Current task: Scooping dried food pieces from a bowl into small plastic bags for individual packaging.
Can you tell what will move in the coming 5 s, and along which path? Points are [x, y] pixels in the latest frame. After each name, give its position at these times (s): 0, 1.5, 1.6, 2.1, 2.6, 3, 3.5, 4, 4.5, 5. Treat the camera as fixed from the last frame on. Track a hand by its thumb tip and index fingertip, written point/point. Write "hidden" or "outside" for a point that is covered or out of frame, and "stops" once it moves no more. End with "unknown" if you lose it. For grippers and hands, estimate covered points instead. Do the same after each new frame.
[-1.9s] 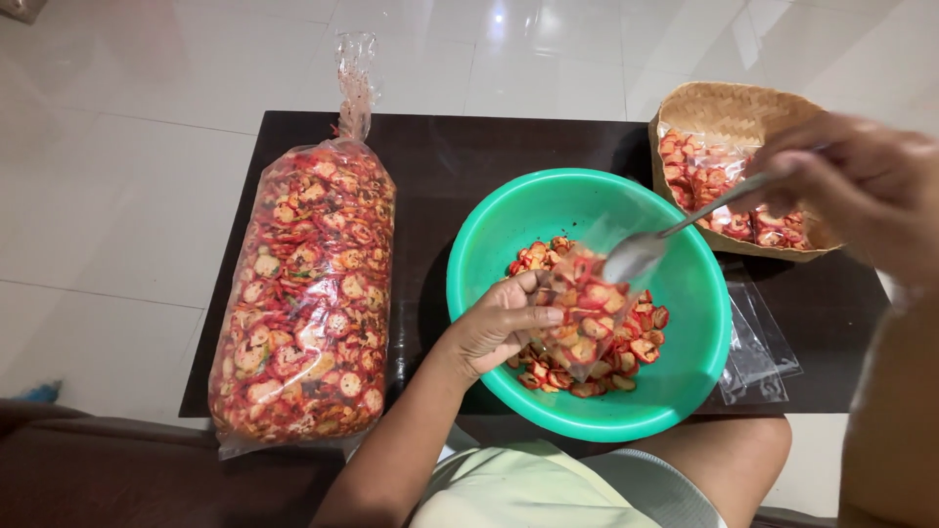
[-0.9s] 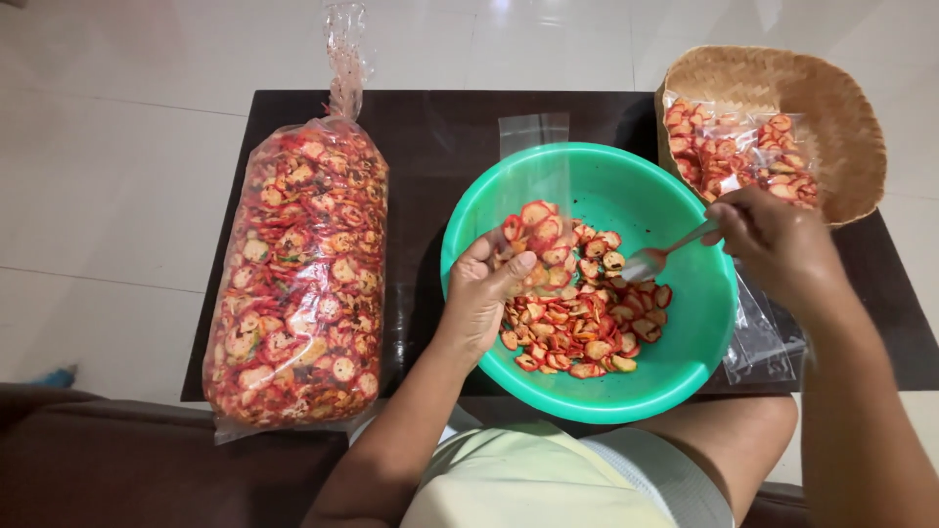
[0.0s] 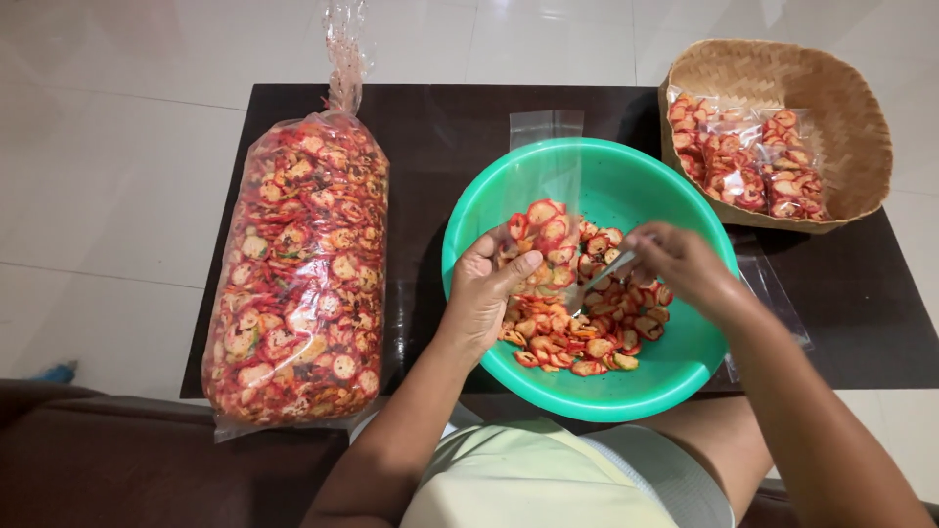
metal spoon: [605, 273] [773, 174] [751, 183] [699, 189] [664, 228] [646, 249] [587, 271] [664, 250] [758, 176] [716, 182]
small clear plastic snack bag: [544, 223] [600, 282] [599, 280] [593, 277] [565, 224] [533, 214] [528, 216] [543, 222] [592, 270] [586, 272]
left hand: [538, 259]/[524, 225] [570, 309]/[585, 269] [570, 306]/[582, 268] [566, 304]/[582, 265] [552, 265]/[554, 226] [526, 245]/[523, 210] [527, 245]/[512, 212] [533, 250]/[531, 213] [565, 304]/[577, 259] [558, 302]/[574, 268]
right hand: [636, 245]/[626, 246] [884, 104]/[859, 121] [855, 116]/[840, 125] [777, 154]/[770, 162] unknown

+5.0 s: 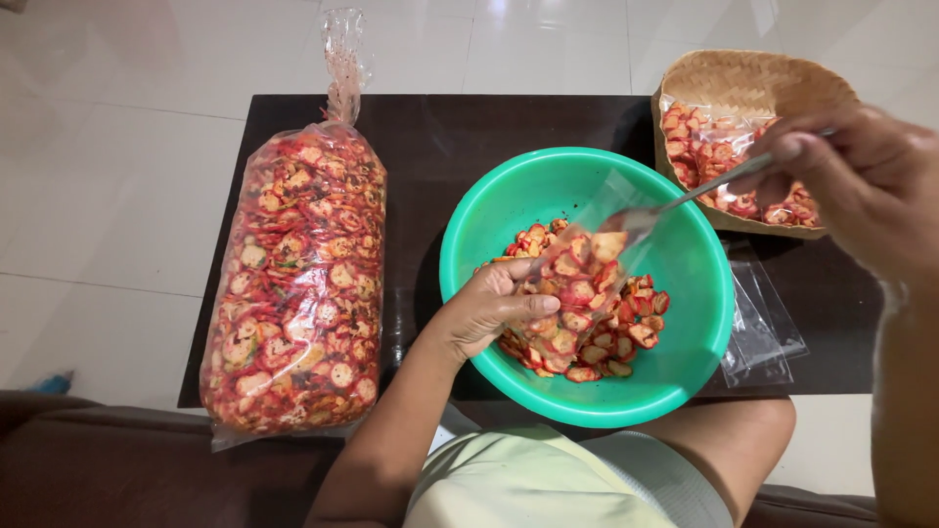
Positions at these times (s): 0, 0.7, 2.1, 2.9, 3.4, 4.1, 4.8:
metal spoon: [701, 191] [755, 158] [682, 238] [714, 175] [600, 364] [601, 389] [601, 389]
small clear plastic snack bag: [578, 279] [532, 230] [536, 249] [567, 267] [530, 230] [571, 251] [559, 298]
left hand: [550, 309]/[566, 275] [521, 266]/[513, 229] [524, 268]/[529, 227] [545, 291]/[555, 249] [519, 260]/[521, 231] [572, 282]/[563, 240] [554, 247]/[571, 231]
right hand: [780, 147]/[771, 144] [882, 128]/[847, 142] [777, 195]/[755, 197] [839, 186]/[802, 186] [635, 407]/[620, 380] [606, 223]/[602, 195] [609, 263]/[588, 265]

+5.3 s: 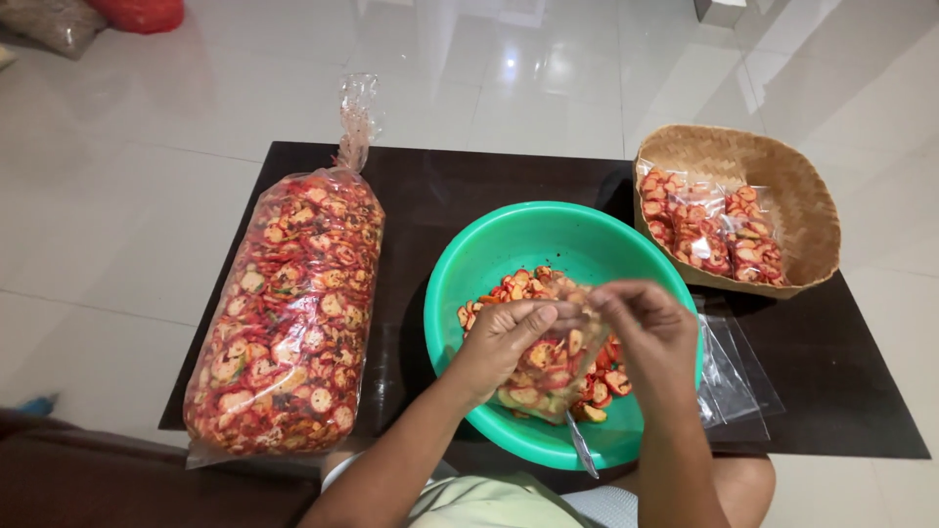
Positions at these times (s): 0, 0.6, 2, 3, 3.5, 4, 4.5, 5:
small clear plastic snack bag: [552, 356] [561, 356] [617, 305] [606, 336] [605, 338] [610, 322] [602, 320] [601, 324]
left hand: [550, 309]/[574, 306] [559, 311]/[583, 310] [596, 240]/[626, 215] [581, 263]/[595, 260] [578, 257]/[581, 266] [580, 289]/[573, 262] [580, 271]/[576, 236] [624, 352]/[605, 263]
right hand: [586, 301]/[592, 297] [605, 302]/[604, 305] [688, 245]/[683, 236] [684, 303]/[680, 283] [683, 303]/[671, 306] [717, 292]/[702, 253] [658, 297]/[663, 303] [621, 295]/[625, 297]

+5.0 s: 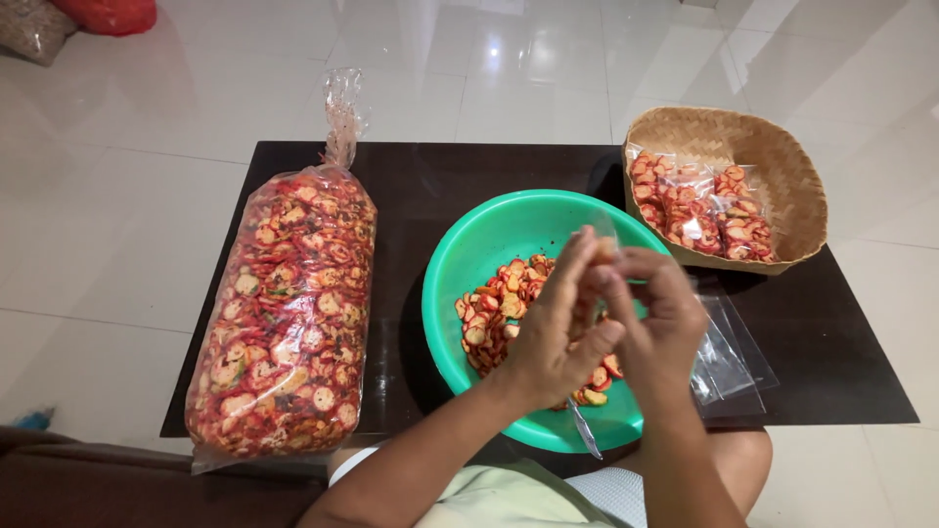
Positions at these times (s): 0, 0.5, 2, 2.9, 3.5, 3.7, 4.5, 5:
small clear plastic snack bag: [590, 301] [584, 324] [546, 284] [544, 287] [562, 305] [569, 312] stops
left hand: [613, 325]/[591, 240] [575, 295]/[586, 255] [496, 246]/[544, 233] [518, 261]/[560, 256] [547, 291]/[556, 252] [552, 298]/[566, 259] [553, 250]/[554, 289] [545, 259]/[573, 250]
right hand: [607, 271]/[612, 273] [610, 265]/[610, 259] [527, 324]/[540, 251] [536, 338]/[554, 259] [638, 280]/[656, 226] [616, 276]/[610, 275] [620, 262]/[612, 276] [608, 261]/[605, 257]

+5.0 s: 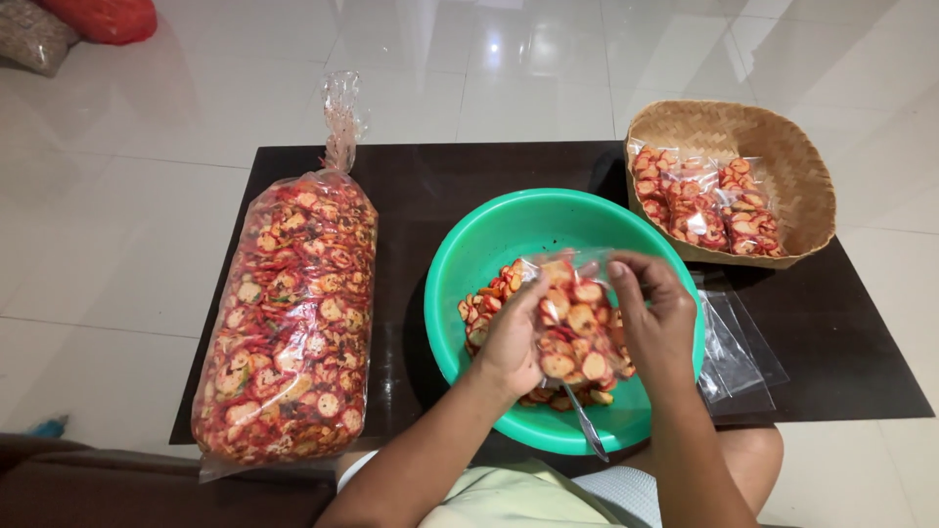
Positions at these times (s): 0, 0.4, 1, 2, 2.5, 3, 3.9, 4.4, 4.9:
small clear plastic snack bag: [575, 323] [544, 300] [547, 302] [541, 301] [545, 302] [559, 304] [580, 362] [572, 333] [569, 319]
left hand: [543, 269]/[572, 258] [516, 260]/[542, 253] [528, 274]/[546, 263] [503, 254]/[549, 254] [500, 258]/[555, 260] [530, 265]/[556, 263] [581, 325]/[604, 326] [561, 293]/[578, 276] [544, 274]/[558, 258]
right hand: [608, 269]/[605, 265] [550, 327]/[555, 279] [556, 323]/[568, 280] [528, 363]/[544, 270] [521, 373]/[535, 284] [616, 349]/[635, 240] [591, 305]/[593, 309] [608, 277]/[601, 268] [629, 279]/[631, 255]

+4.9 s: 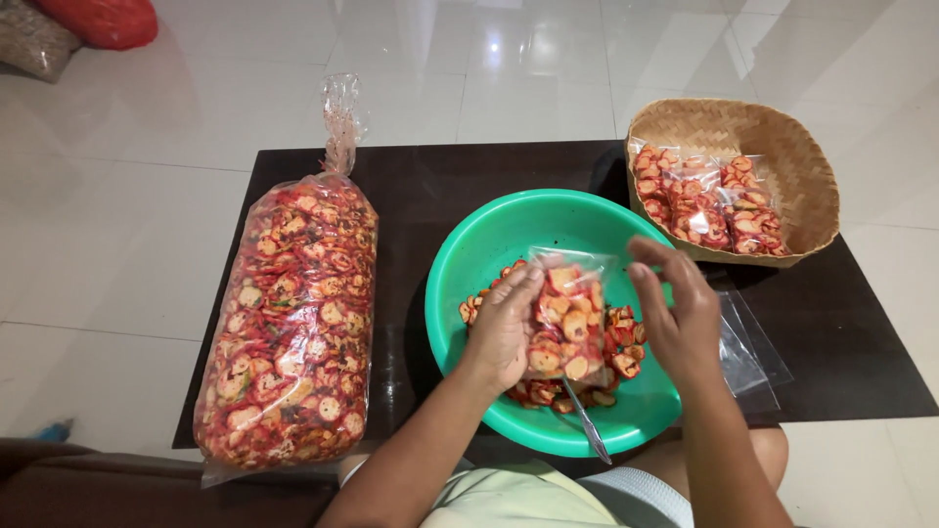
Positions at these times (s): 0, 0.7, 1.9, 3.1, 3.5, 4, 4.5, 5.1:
small clear plastic snack bag: [566, 318] [541, 306] [551, 307] [564, 315] [604, 289] [744, 169] [679, 187] [674, 193]
left hand: [539, 274]/[554, 257] [524, 279]/[539, 258] [515, 270]/[529, 258] [543, 290]/[551, 265] [556, 270]/[564, 251] [548, 275]/[563, 265] stops
right hand: [626, 277]/[627, 253] [526, 364]/[539, 284] [557, 344]/[575, 261] [595, 278]/[591, 280] [635, 246]/[631, 254] [780, 129]/[771, 142] [676, 146]/[673, 159] [680, 141]/[696, 137]

